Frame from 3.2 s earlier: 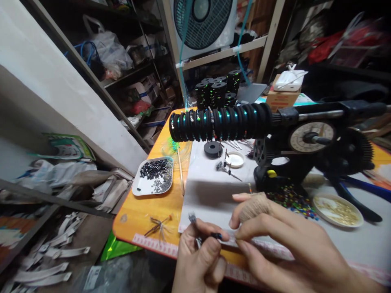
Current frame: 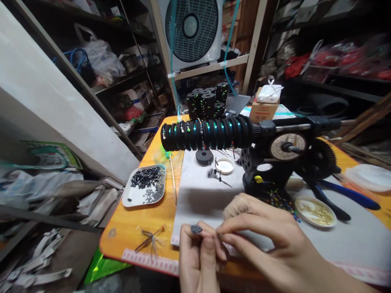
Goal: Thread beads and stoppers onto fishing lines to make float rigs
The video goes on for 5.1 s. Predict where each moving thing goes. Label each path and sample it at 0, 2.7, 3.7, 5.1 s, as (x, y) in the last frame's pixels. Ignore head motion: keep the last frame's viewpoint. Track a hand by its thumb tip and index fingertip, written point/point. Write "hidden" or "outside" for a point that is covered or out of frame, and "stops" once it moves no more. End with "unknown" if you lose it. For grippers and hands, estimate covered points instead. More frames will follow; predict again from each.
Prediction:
bunch of grey stoppers on wires: (196, 230) hidden (150, 235) (199, 244)
bunch of orange stoppers on wires: (150, 238) (150, 238) (147, 243) (224, 245)
right hand: (230, 231)/(222, 240) (262, 207)/(236, 199) (223, 254)/(202, 244) (232, 235)/(231, 221)

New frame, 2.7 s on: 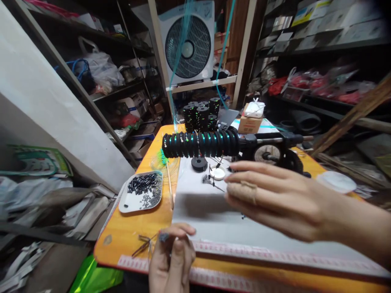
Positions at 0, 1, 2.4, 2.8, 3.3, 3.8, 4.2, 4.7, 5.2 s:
bunch of grey stoppers on wires: hidden (147, 239) (195, 240) (179, 241) (178, 243) (196, 231) (203, 234) (189, 240) (192, 239)
bunch of orange stoppers on wires: (145, 243) (144, 247) (216, 239) (202, 241) (204, 237) (214, 236) (222, 237) (203, 242) (207, 241)
right hand: (246, 202)/(226, 198) (216, 245)/(198, 239) (223, 231)/(223, 217) (221, 232)/(215, 217) (220, 245)/(213, 228) (230, 220)/(223, 226) (227, 224)/(222, 230) (232, 217)/(221, 225) (229, 228)/(222, 236)

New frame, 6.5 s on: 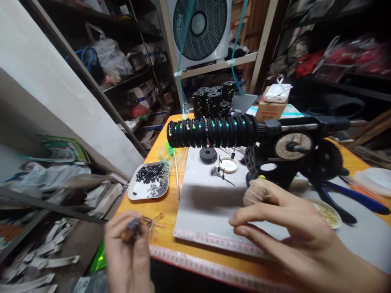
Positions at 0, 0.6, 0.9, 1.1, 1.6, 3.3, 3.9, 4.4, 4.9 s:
bunch of grey stoppers on wires: hidden (222, 233) (203, 226) (194, 236) (196, 246) (152, 173) (189, 214) (185, 220) (185, 222)
right hand: (242, 221)/(236, 230) (236, 229)/(230, 234) (237, 235)/(230, 240) (235, 236)/(230, 239) (235, 234)/(228, 242) (233, 225)/(227, 227) (240, 233)/(238, 238) (240, 232)/(242, 245) (240, 232)/(242, 244)

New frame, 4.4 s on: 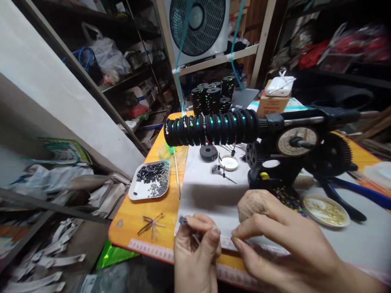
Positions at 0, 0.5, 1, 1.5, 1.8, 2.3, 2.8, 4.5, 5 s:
bunch of grey stoppers on wires: (183, 221) (184, 223) (183, 224) (183, 223) (184, 224) (198, 216) (207, 224) (170, 177) (201, 200)
left hand: (218, 228)/(208, 234) (222, 230)/(209, 236) (221, 230)/(209, 236) (221, 228)/(208, 235) (222, 229)/(210, 235) (236, 236)/(221, 227) (230, 226)/(228, 220) (238, 150)/(272, 164) unknown
right hand: (241, 233)/(243, 246) (241, 232)/(242, 245) (241, 232)/(243, 245) (243, 233)/(242, 244) (241, 231)/(241, 244) (239, 229)/(235, 239) (263, 229)/(244, 227) (248, 83)/(237, 93) (277, 226)/(244, 212)

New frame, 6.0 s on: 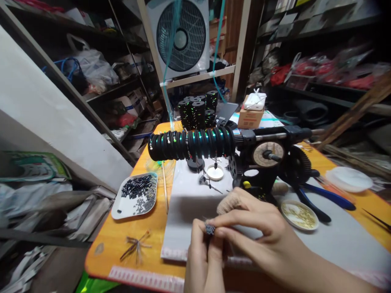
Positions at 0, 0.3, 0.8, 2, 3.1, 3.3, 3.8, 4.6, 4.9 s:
bunch of grey stoppers on wires: (210, 230) (202, 230) (176, 242) (196, 228) (138, 228) (143, 228) (139, 253) (182, 239) (177, 240)
bunch of orange stoppers on wires: (136, 245) (136, 245) (136, 245) (136, 245) (136, 245) (143, 245) (154, 258) (206, 254) (195, 253)
left hand: (215, 229)/(216, 238) (211, 234)/(211, 241) (186, 242)/(193, 255) (202, 237)/(209, 242) (145, 233)/(147, 239) (151, 235)/(153, 236) (157, 244)/(156, 252) (207, 241)/(204, 247) (200, 243)/(198, 251)
right hand: (220, 226)/(208, 229) (224, 229)/(218, 240) (224, 239)/(216, 244) (220, 248)/(210, 249) (227, 243)/(217, 250) (228, 244)/(218, 249) (221, 246)/(210, 253) (222, 245)/(218, 253) (224, 260)/(216, 268)

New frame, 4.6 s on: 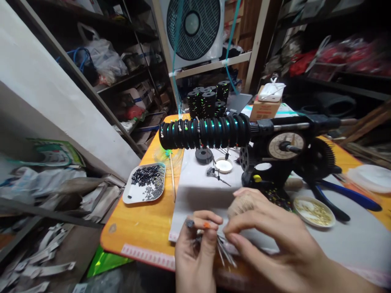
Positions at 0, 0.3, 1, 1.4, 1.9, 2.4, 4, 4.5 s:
bunch of grey stoppers on wires: (191, 224) (186, 225) (185, 236) (178, 250) (191, 251) (163, 236) (190, 234) (185, 263)
bunch of orange stoppers on wires: (216, 238) (205, 237) (210, 247) (201, 251) (210, 247) (183, 241) (140, 226) (140, 226)
left hand: (216, 227)/(212, 233) (209, 229)/(206, 237) (209, 234)/(211, 243) (199, 238)/(204, 249) (210, 238)/(214, 247) (183, 237)/(187, 243) (203, 236)/(208, 245) (193, 250)/(195, 253)
right hand: (232, 231)/(227, 239) (233, 246)/(225, 251) (231, 231)/(225, 240) (230, 233)/(222, 244) (229, 243)/(219, 245) (241, 235)/(228, 245) (230, 233)/(224, 244) (232, 237)/(224, 249)

